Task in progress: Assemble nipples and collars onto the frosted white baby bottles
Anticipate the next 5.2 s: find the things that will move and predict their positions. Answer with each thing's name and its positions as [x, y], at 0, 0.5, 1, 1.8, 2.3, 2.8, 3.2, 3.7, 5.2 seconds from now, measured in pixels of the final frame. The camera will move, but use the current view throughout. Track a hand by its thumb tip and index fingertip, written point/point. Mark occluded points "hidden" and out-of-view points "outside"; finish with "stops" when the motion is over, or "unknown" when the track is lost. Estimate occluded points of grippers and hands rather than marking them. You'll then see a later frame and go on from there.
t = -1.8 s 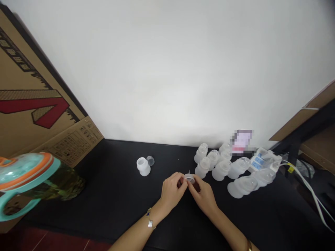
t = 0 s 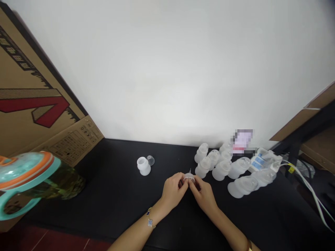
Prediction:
right hand: [189, 180]/[189, 185] [189, 181]/[189, 185] [189, 181]/[189, 185] [189, 181]/[190, 186] [190, 181]/[188, 177] [190, 179]/[188, 180] [189, 179]/[188, 183] [189, 179]/[188, 183] [189, 180]/[190, 186]

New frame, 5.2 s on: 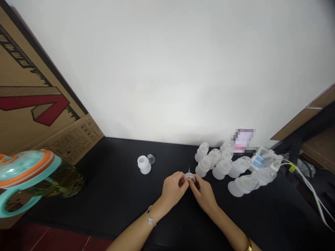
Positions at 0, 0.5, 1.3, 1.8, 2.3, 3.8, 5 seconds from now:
left hand: [186, 179]/[184, 184] [186, 179]/[184, 185] [186, 178]/[183, 184] [184, 178]/[184, 181] [185, 178]/[184, 184] [186, 177]/[184, 184] [189, 175]/[190, 177]
right hand: [189, 179]/[190, 184] [189, 179]/[191, 185] [189, 179]/[189, 181] [189, 179]/[191, 184] [189, 179]/[194, 187] [192, 177]/[190, 178] [191, 176]/[190, 171]

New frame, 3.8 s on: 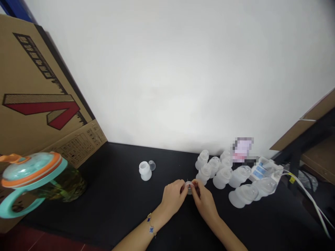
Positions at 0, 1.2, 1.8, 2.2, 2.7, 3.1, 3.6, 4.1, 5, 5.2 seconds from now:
clear nipple with white collar: [189, 187] [189, 181] [189, 179] [189, 179] [195, 183] [193, 184] [193, 184] [193, 184] [191, 181] [192, 181]
frosted white baby bottle: [145, 171] [145, 171] [145, 171] [145, 171] [145, 171] [145, 171] [146, 170] [170, 173] [176, 177] [177, 179]
left hand: [186, 185]/[184, 192] [189, 183]/[190, 185] [187, 184]/[188, 176] [187, 185]/[188, 176] [185, 180]/[186, 174] [170, 169]/[167, 160] [155, 164]/[149, 154] [172, 175]/[167, 160] [180, 172]/[181, 173] [174, 168]/[183, 173]
right hand: [192, 185]/[190, 187] [191, 184]/[191, 179] [200, 177]/[191, 175] [199, 178]/[191, 176] [197, 177]/[192, 181] [196, 180]/[194, 180] [196, 179]/[192, 181] [195, 179]/[192, 181] [193, 184]/[191, 176] [194, 181]/[190, 179]

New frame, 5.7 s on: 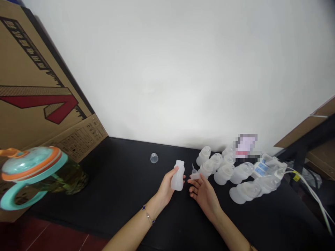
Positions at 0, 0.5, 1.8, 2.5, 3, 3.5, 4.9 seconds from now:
clear nipple with white collar: [195, 175] [196, 176] [191, 182] [192, 180] [193, 179] stops
frosted white baby bottle: [178, 176] [176, 177] [180, 180] [180, 180] [180, 186] [183, 195] [181, 190]
left hand: [178, 167]/[182, 169] [180, 167]/[179, 168] [181, 170]/[181, 173] [182, 171]/[183, 173] [185, 173]/[186, 176] [190, 185]/[190, 186] [189, 178]/[190, 182]
right hand: [198, 173]/[192, 178] [200, 172]/[192, 182] [189, 187]/[192, 176] [196, 174]/[189, 183] [196, 175]/[189, 178] [196, 174]/[189, 178] [194, 177]/[189, 173]

